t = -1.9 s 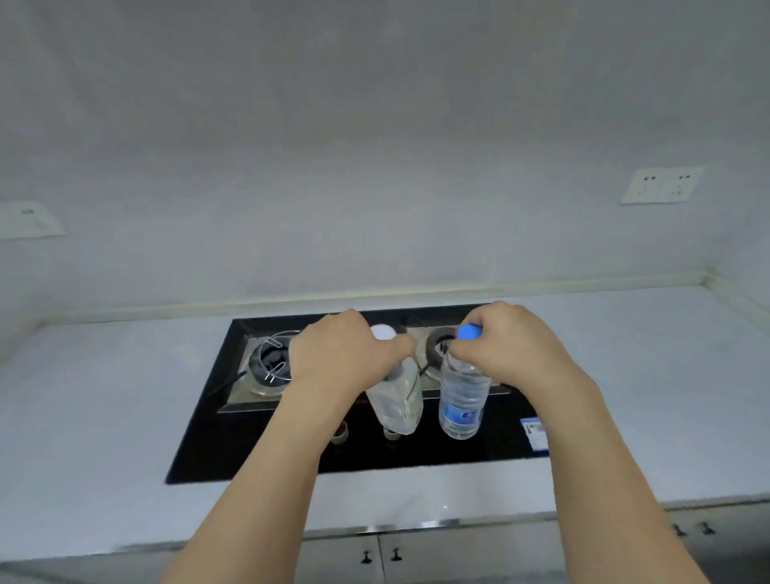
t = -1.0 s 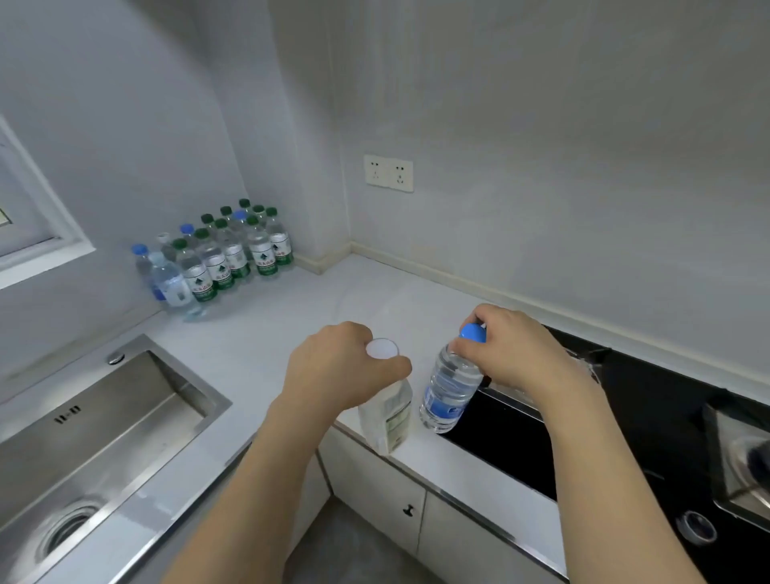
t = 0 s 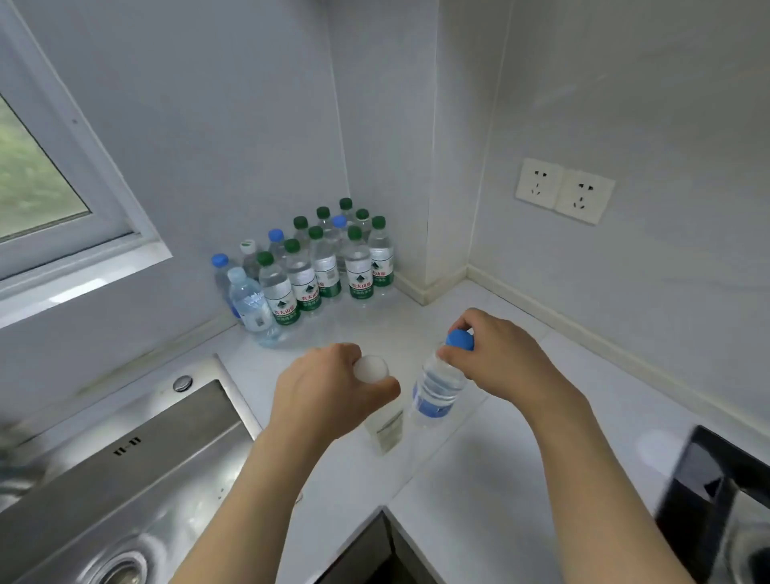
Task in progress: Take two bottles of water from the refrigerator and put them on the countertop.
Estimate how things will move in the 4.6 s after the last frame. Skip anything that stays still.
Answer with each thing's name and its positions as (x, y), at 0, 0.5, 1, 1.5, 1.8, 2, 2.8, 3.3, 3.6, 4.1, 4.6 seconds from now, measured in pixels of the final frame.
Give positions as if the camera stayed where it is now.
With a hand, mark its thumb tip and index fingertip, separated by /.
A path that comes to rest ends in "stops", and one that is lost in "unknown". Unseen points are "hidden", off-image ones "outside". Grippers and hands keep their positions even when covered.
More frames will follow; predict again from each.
white-capped bottle with pale label: (383, 415) (330, 340) (322, 309) (327, 308) (327, 310) (323, 303) (315, 300) (315, 300) (315, 300) hidden hidden
blue-capped bottle with blue label: (440, 379) (366, 313) (337, 277) (338, 278) (337, 277) (334, 278) (334, 278) (334, 278) (334, 278) hidden hidden
left hand: (387, 375)/(347, 382) (322, 292)/(300, 298) (312, 266)/(295, 271) (316, 266)/(305, 265) (317, 273)/(308, 268) (306, 264)/(293, 260) (467, 309)/(473, 277) (645, 453)/(660, 395) outside outside unknown
right hand: (441, 345)/(453, 337) (354, 281)/(361, 274) (326, 250)/(330, 243) (327, 248)/(328, 244) (324, 251)/(323, 234) (331, 253)/(343, 225) (506, 335)/(540, 299) (732, 561)/outside outside unknown

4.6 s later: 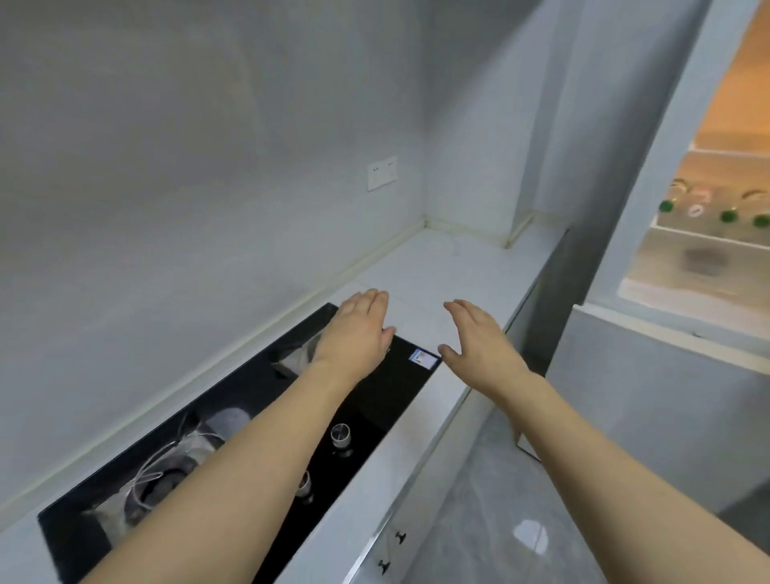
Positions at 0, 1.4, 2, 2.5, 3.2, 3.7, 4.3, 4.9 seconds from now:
green-capped bottle with green label: (674, 196) (674, 196) (674, 196) (674, 196) (684, 195) (687, 204) (695, 208) (664, 223)
white-capped bottle with red-lettered label: (699, 201) (699, 201) (699, 201) (699, 201) (715, 207) (724, 209) (752, 218) (726, 246)
left hand: (394, 321)/(385, 285) (712, 204)/(704, 200) (701, 200)/(697, 210) (683, 199)/(678, 209) (694, 193)/(687, 205) (703, 208)/(696, 216) (700, 200)/(695, 208) (680, 182)/(663, 190)
right hand: (442, 342)/(449, 298) (723, 231)/(742, 216) (756, 209)/(749, 211) (718, 202)/(709, 211) (724, 209)/(710, 220) (742, 206)/(730, 215) outside/(759, 221) outside

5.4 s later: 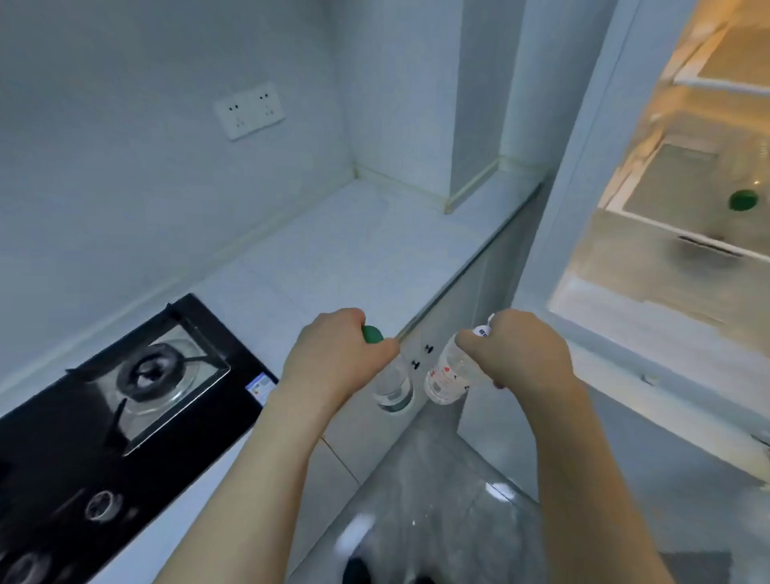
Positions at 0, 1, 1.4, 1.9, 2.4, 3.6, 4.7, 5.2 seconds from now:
green-capped bottle with green label: (389, 377) outside hidden hidden hidden hidden hidden hidden
white-capped bottle with red-lettered label: (455, 370) outside outside hidden hidden hidden hidden hidden
left hand: (382, 339)/(353, 344) outside unknown
right hand: (468, 331)/(492, 350) outside outside unknown

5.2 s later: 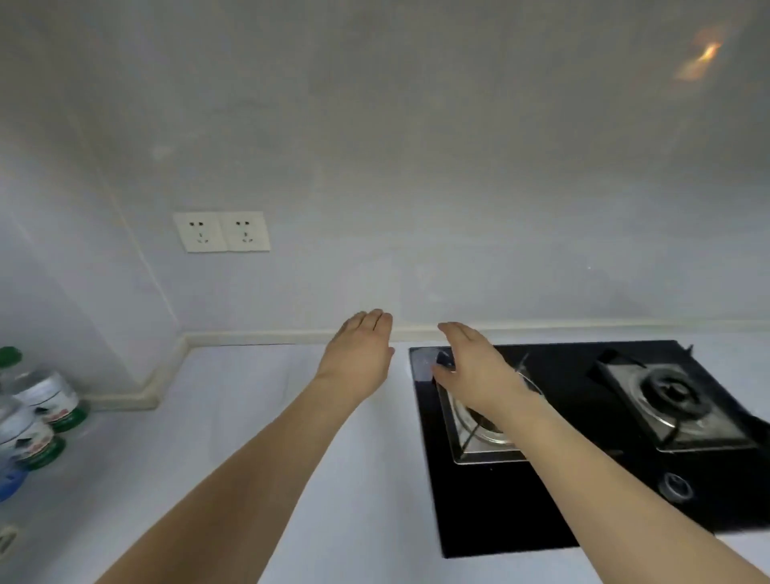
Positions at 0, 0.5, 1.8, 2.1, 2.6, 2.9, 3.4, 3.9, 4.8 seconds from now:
left hand: (390, 342)/(388, 308) outside outside outside unknown
right hand: (433, 360)/(441, 318) outside unknown

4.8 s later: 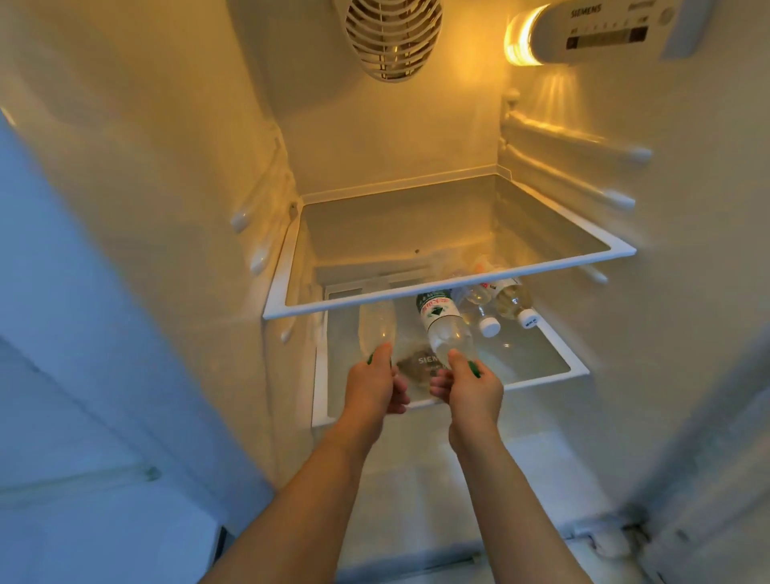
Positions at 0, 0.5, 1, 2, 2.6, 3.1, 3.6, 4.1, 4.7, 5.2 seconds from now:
green-capped bottle without label: (377, 328) (368, 412) outside hidden hidden hidden hidden hidden hidden hidden
green-capped bottle with green label: (445, 325) (457, 404) outside hidden hidden hidden hidden hidden hidden hidden
left hand: (387, 345)/(399, 373) (361, 460)/(379, 505) outside unknown
right hand: (452, 355)/(445, 363) (482, 444)/(464, 452) outside unknown

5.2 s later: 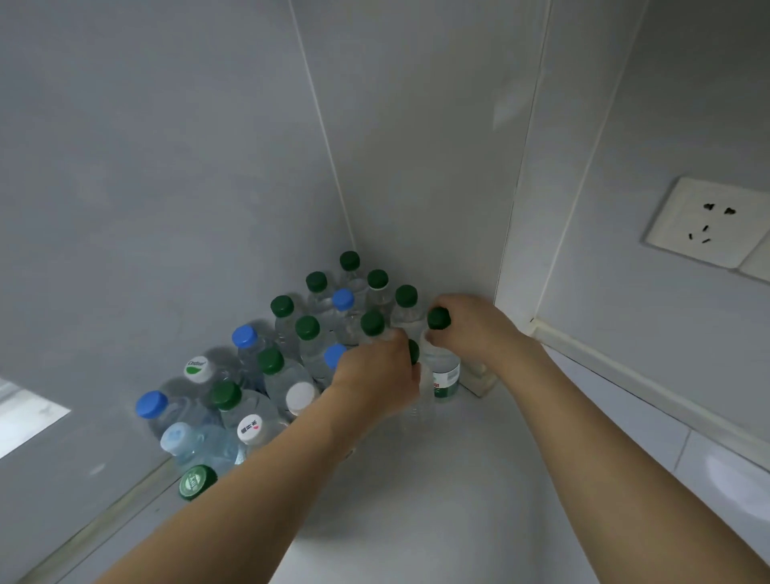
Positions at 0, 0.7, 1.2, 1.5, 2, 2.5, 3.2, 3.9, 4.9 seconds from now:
green-capped bottle without label: (417, 388) (413, 387) (409, 395) (407, 400) (407, 400) hidden hidden hidden hidden
left hand: (411, 353)/(395, 348) (414, 354)/(390, 348) (506, 439)/(496, 380) outside unknown
right hand: (433, 332)/(438, 326) (455, 366)/(473, 326) (663, 557)/(686, 468) outside unknown

